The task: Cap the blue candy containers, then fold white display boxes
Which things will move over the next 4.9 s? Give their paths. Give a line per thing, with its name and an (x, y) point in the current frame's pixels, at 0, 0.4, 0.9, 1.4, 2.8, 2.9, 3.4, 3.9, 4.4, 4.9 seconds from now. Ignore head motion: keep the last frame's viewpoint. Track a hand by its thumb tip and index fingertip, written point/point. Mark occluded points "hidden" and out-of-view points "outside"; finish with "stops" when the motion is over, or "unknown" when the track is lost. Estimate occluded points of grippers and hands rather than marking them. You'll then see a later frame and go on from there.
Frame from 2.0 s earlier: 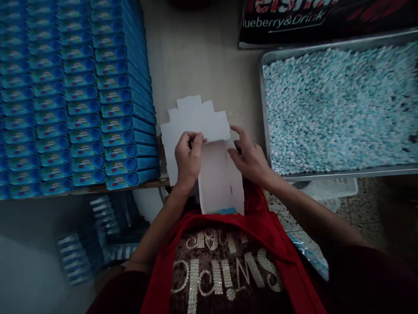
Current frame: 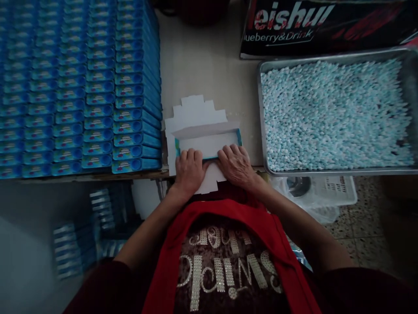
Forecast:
white and teal display box: (208, 144) (205, 140) (197, 138) (195, 148) hidden hidden outside stops
white and teal display box: hidden hidden hidden hidden (204, 149) (204, 149) (203, 149) (205, 154) (223, 154) (211, 143)
left hand: (210, 162)/(201, 159) (200, 153)/(203, 156) (211, 155)/(215, 140) (190, 157)/(195, 155) (198, 110)/(183, 89) (200, 114)/(186, 93) (183, 95)/(184, 100) (187, 99)/(182, 100) (194, 112)/(192, 90) (194, 84)/(183, 85)
right hand: (216, 159)/(220, 159) (221, 145)/(216, 141) (222, 142)/(219, 137) (218, 159)/(203, 148) outside outside (216, 121)/(217, 92) (219, 130)/(224, 110) (243, 126)/(241, 100) (235, 121)/(268, 61)

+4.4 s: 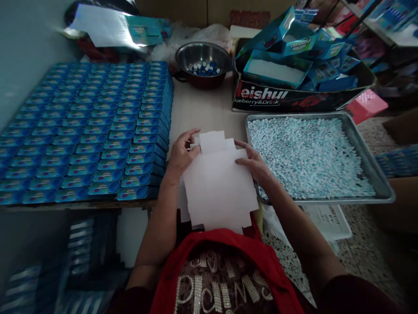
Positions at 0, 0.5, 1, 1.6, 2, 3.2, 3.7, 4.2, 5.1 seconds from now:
white and teal display box: (219, 183) (211, 174) (213, 170) (211, 189) (211, 190) (213, 185) (210, 189) (218, 187) (210, 188)
left hand: (197, 149)/(196, 133) (200, 133)/(192, 132) (206, 117)/(192, 114) (198, 169)/(203, 152) (194, 165)/(192, 151) (197, 167)/(203, 156) (198, 170)/(200, 161) (205, 151)/(200, 147) (196, 154)/(203, 157)
right hand: (235, 161)/(233, 141) (229, 158)/(250, 121) (235, 149)/(234, 139) (227, 167)/(225, 161) (227, 164)/(230, 159) (231, 164)/(230, 155) (221, 169)/(215, 167) (223, 162)/(220, 158) (220, 162)/(215, 156)

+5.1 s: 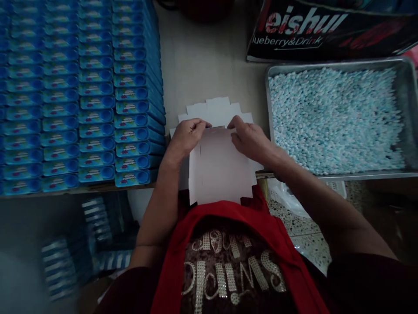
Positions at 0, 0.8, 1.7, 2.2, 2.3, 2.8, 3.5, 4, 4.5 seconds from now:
white and teal display box: (221, 166) (219, 168) (216, 164) (216, 153) (216, 151) (220, 156) (227, 174) stops
left hand: (203, 127)/(211, 130) (209, 136)/(210, 137) (201, 127)/(204, 122) (221, 195)/(212, 200) (219, 199)/(212, 204) (200, 158)/(199, 133) (219, 159)/(216, 145) (210, 137)/(215, 142) (211, 149)/(212, 140)
right hand: (234, 136)/(226, 127) (221, 136)/(222, 131) unknown

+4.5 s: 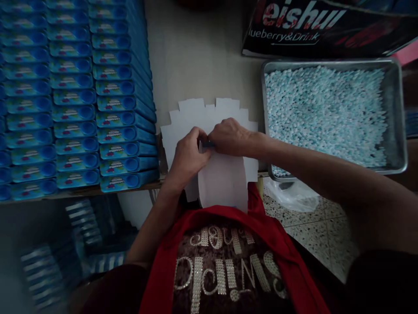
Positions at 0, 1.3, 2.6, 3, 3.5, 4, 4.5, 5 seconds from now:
white and teal display box: (223, 174) (223, 151) (227, 155) (227, 150) (298, 112) hidden hidden hidden
white and teal display box: hidden (228, 121) (228, 121) (228, 121) (228, 121) (228, 121) (228, 155) (281, 188)
left hand: (207, 149)/(208, 140) (221, 167)/(213, 160) (213, 147)/(210, 149) (218, 162)/(210, 160) (226, 148)/(209, 117) (215, 112)/(210, 93) (223, 119)/(223, 99) (208, 87)/(181, 70)

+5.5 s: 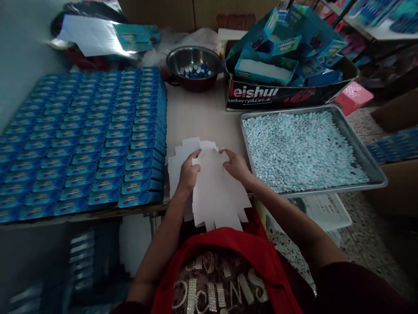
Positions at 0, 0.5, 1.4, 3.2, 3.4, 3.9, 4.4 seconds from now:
white and teal display box: (217, 188) (219, 185) (217, 182) (203, 165) (207, 178) (223, 193) (227, 186)
left hand: (198, 169)/(203, 153) (205, 158)/(205, 152) (206, 155)/(205, 159) (193, 151)/(189, 144) (195, 170)/(199, 151) (205, 184)/(205, 170) (211, 169)/(205, 167)
right hand: (228, 165)/(219, 155) (225, 160)/(220, 156) (222, 163)/(218, 152) (213, 149)/(210, 145) (225, 167)/(216, 155) (226, 169)/(217, 165) (229, 169)/(227, 157)

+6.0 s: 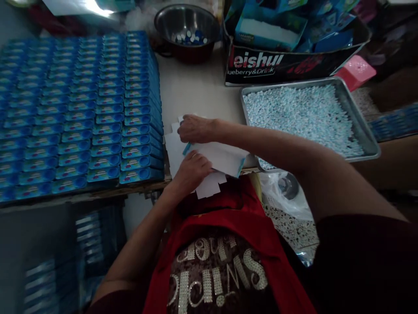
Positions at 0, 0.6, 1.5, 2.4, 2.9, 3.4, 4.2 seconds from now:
white and teal display box: (216, 155) (212, 146) (218, 142) (208, 142) (229, 118) (263, 76) outside
white and teal display box: (196, 170) (196, 170) (196, 170) (196, 170) (196, 170) (196, 170) (215, 157)
left hand: (213, 167)/(209, 168) (212, 165)/(207, 159) (207, 128)/(211, 129) (209, 164)/(202, 165) (207, 144)/(197, 133) (197, 131)/(188, 117) (207, 116)/(195, 114)

